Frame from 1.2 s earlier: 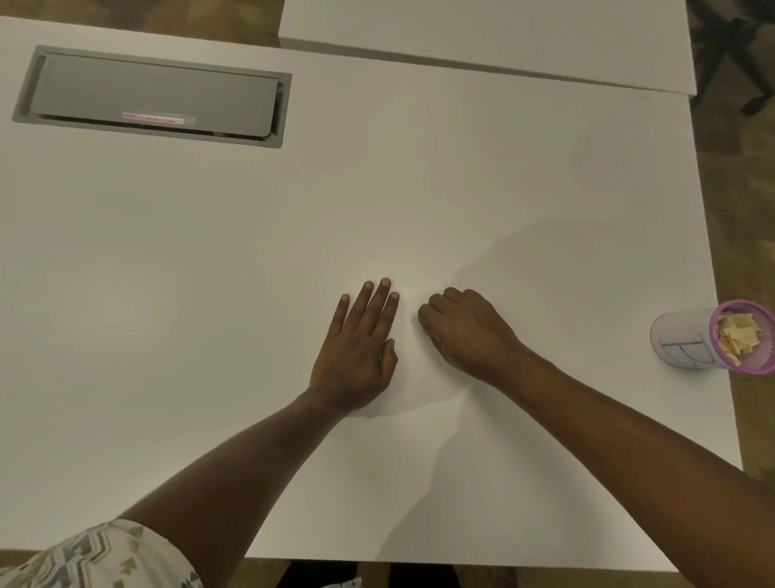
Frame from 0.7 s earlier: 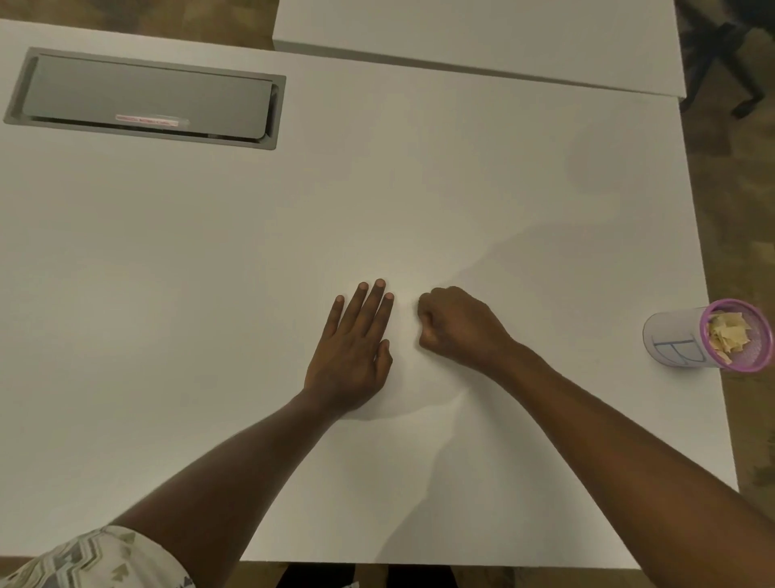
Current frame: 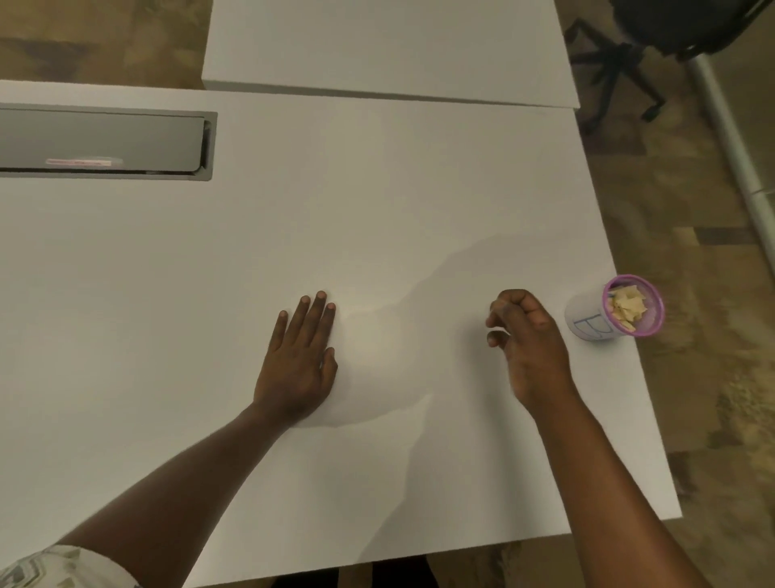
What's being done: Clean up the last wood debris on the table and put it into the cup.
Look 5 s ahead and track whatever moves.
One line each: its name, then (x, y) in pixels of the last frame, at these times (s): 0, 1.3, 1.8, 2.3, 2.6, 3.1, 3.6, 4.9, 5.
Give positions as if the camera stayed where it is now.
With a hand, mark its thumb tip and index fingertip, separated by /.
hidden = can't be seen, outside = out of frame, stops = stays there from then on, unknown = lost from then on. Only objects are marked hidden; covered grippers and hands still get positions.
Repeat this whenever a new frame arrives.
tiny wood scrap: hidden hidden hidden hidden hidden hidden (355, 333) (465, 339) (498, 335)
left hand: (325, 350)/(326, 305) (325, 350)/(325, 305) (327, 348)/(325, 304) (327, 347)/(325, 304) (327, 348)/(326, 305) (326, 348)/(325, 304) (326, 349)/(325, 304) (342, 355)/(330, 307) (364, 363)/(353, 315)
right hand: (496, 311)/(498, 309) (415, 365)/(416, 341) (361, 339)/(358, 327) (361, 325)/(362, 328) (367, 323)/(363, 324) (372, 321)/(374, 326) (363, 326)/(367, 331) (466, 349)/(461, 349) (501, 338)/(499, 338)

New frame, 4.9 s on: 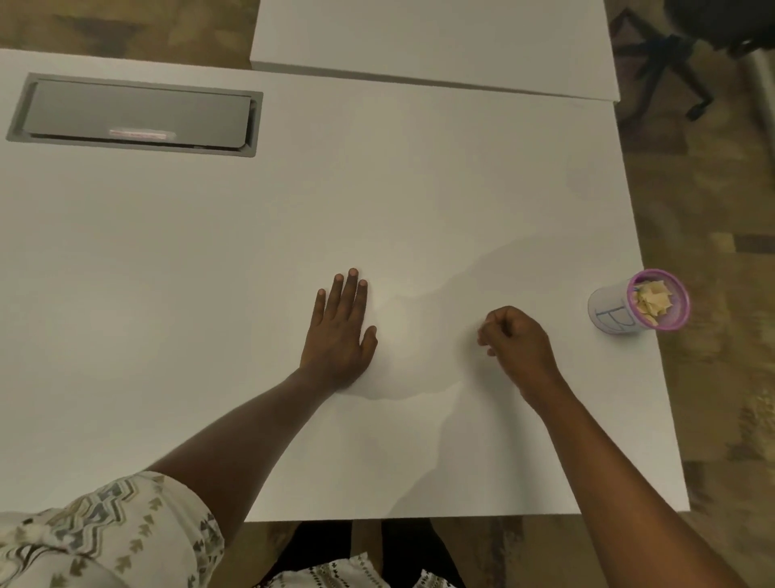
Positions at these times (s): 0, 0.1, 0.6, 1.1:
tiny wood scrap: (487, 320) (520, 317) (666, 300) hidden
left hand: (368, 328)/(359, 283) (388, 338)/(380, 292) (431, 356)/(408, 309) (435, 356)/(409, 307)
right hand: (487, 329)/(483, 330) (523, 321)/(521, 321) (676, 300)/(677, 305) (665, 304)/(663, 313)

